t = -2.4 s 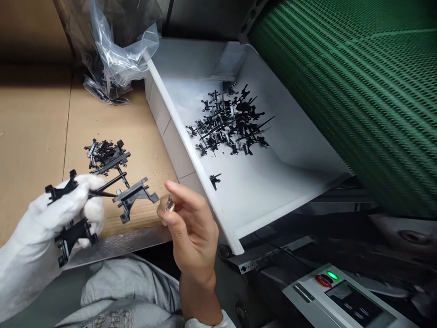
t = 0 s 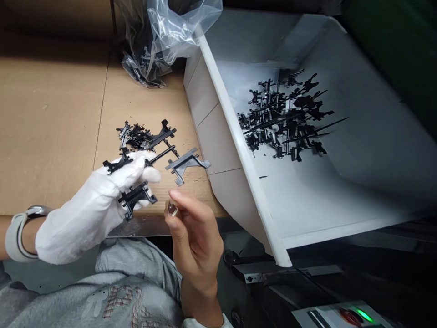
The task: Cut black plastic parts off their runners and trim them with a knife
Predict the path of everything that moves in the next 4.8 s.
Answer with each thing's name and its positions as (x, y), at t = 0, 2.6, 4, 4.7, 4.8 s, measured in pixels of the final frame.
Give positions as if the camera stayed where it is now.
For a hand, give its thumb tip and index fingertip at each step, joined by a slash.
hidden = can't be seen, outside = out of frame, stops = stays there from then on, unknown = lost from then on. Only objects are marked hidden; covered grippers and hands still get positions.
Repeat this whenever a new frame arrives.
black plastic runner: (150, 162) (158, 169) (152, 194) stops
cream-handled utility knife: (171, 210) (192, 224) (198, 241) stops
black plastic bracket: (186, 165) (182, 152) (191, 172) stops
black plastic bracket: (137, 198) (172, 196) (163, 246) stops
black plastic bracket: (119, 164) (133, 192) (116, 222) stops
black plastic bracket: (163, 136) (152, 149) (152, 157) stops
left hand: (167, 170)/(147, 183) (160, 173)/(165, 186) (161, 188)/(160, 216) (184, 192)/(164, 216) (176, 192)/(162, 217)
right hand: (161, 219)/(167, 189) (198, 211)/(172, 199) (185, 246)/(181, 222) (184, 246)/(181, 221) (181, 242)/(178, 219)

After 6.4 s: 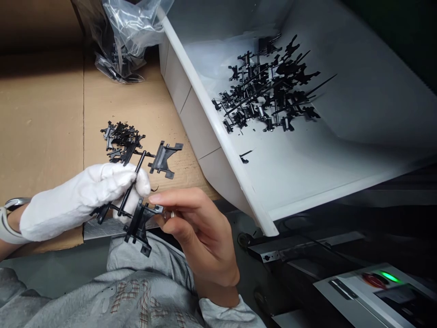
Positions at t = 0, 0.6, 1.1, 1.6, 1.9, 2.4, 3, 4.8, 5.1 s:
black plastic runner: (132, 183) (128, 165) (128, 166) (131, 169) (131, 170) (138, 191) (137, 193) hidden (137, 214)
cream-handled utility knife: (169, 215) (165, 225) (160, 221) (160, 215) (175, 208) (186, 200) (181, 196) (203, 196) (207, 195)
black plastic bracket: (164, 159) (155, 139) (154, 139) (156, 143) (157, 144) (170, 171) (169, 172) (177, 199) (175, 198)
black plastic bracket: (141, 225) (142, 197) (142, 197) (145, 203) (145, 205) (147, 232) (146, 237) hidden (143, 268)
black plastic bracket: (101, 212) (103, 195) (103, 195) (105, 200) (105, 201) (110, 219) (108, 222) hidden (107, 241)
black plastic bracket: (128, 151) hidden hidden hidden hidden (133, 155) (130, 162) hidden (135, 174)
left hand: (147, 176)/(144, 202) (141, 155)/(131, 181) (144, 153)/(126, 181) (145, 156)/(132, 186) (141, 159)/(131, 186) (158, 190)/(142, 210) (155, 193)/(148, 213) unknown
right hand: (156, 221)/(143, 200) (153, 238)/(145, 205) (146, 234)/(138, 205) (149, 223)/(139, 207) (170, 214)/(163, 185) (179, 205)/(175, 184) (172, 203)/(173, 188) (193, 199)/(194, 179) (200, 200)/(193, 182)

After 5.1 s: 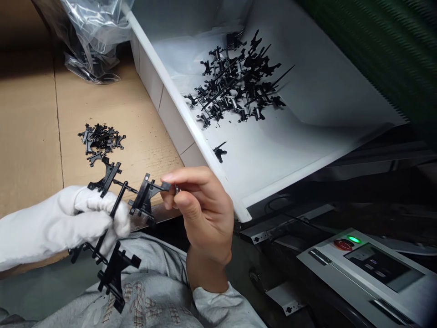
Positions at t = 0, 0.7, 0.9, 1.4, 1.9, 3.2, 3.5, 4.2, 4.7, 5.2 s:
black plastic runner: (111, 218) (113, 218) (113, 218) (113, 222) (111, 222) hidden (122, 195) (88, 179) (109, 175) (94, 166)
cream-handled utility knife: (175, 190) (174, 193) (173, 193) (175, 193) (177, 195) (172, 197) (164, 193) (162, 215) (155, 208) (153, 223)
black plastic bracket: (147, 197) (149, 197) (149, 197) (150, 204) (149, 203) (150, 179) (143, 174) (156, 191) (154, 190) (152, 190)
black plastic bracket: (117, 272) (117, 273) (119, 270) (113, 280) (111, 281) hidden hidden (110, 198) (135, 193) (155, 195)
black plastic bracket: (77, 251) (79, 250) (80, 249) (80, 252) (79, 252) hidden hidden (72, 211) (75, 209) (78, 207)
black plastic bracket: (106, 177) (109, 176) (110, 176) (113, 181) (113, 180) hidden (111, 182) (63, 145) (82, 150) (63, 142)
left hand: (113, 224)/(120, 248) (120, 222)/(124, 243) (122, 224)/(119, 244) (126, 225)/(116, 249) (119, 227)/(116, 248) unknown
right hand: (171, 195)/(160, 178) (165, 194)/(154, 182) (163, 195)/(155, 181) (164, 191)/(157, 190) (162, 197)/(158, 189) (124, 199)/(144, 177) (119, 187)/(144, 180) (135, 195)/(152, 191) (109, 208)/(136, 198) (139, 190)/(149, 194)

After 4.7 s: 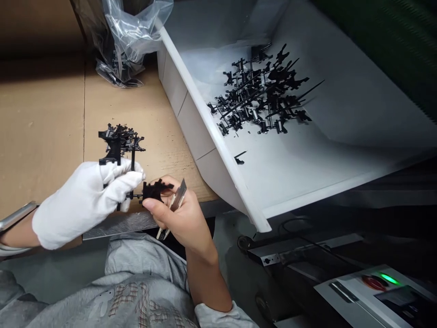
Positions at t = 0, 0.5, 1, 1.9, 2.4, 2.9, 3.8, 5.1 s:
black plastic runner: (132, 171) (118, 161) (111, 155) (142, 171) (153, 195) (144, 191) (126, 174) (34, 92)
cream-handled utility knife: (173, 208) (171, 221) (152, 218) (184, 208) (200, 204) (185, 197) (170, 212) (174, 197)
black plastic bracket: (155, 191) (175, 195) hidden hidden hidden hidden hidden hidden
black plastic bracket: (101, 198) (104, 197) (129, 177) (166, 183) (179, 187) (165, 179) hidden hidden
black plastic bracket: (112, 146) (98, 136) (77, 171) (115, 206) (142, 228) (145, 223) (150, 189) (155, 177)
left hand: (139, 171)/(128, 198) (126, 157)/(132, 177) (131, 191)/(124, 137) (132, 191)/(141, 125) unknown
right hand: (131, 201)/(154, 196) (162, 188)/(166, 194) (126, 186)/(138, 181) (163, 178)/(172, 183) (175, 177)/(184, 184) (153, 170)/(162, 180) (125, 207)/(145, 195) (146, 184)/(157, 189)

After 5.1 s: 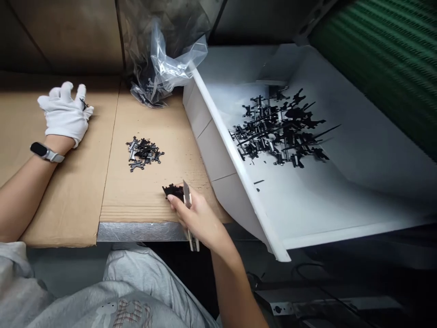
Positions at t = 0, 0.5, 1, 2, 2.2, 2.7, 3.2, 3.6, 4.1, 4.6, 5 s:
black plastic runner: (85, 104) (82, 113) (90, 113) stops
cream-handled utility knife: (190, 214) (187, 200) (202, 222) (189, 223) (195, 226) (200, 217) (214, 209) (203, 211) (202, 220) (205, 227) (204, 229)
black plastic bracket: (173, 191) hidden hidden (164, 197) (177, 196) (177, 188) (176, 179) (184, 196) (189, 210) (192, 219) (192, 221)
left hand: (101, 105)/(85, 92) (95, 129)/(73, 99) (160, 196)/(153, 199) (168, 204)/(153, 199) (179, 206)/(164, 201) unknown
right hand: (164, 197)/(174, 203) (174, 195)/(170, 186) (200, 207)/(179, 189) (182, 219)/(173, 199) (182, 220)/(177, 199) (182, 216)/(184, 191) (189, 204)/(186, 201) (196, 210)/(189, 186) (185, 225)/(198, 198) (190, 234)/(200, 209) (193, 235)/(202, 209)

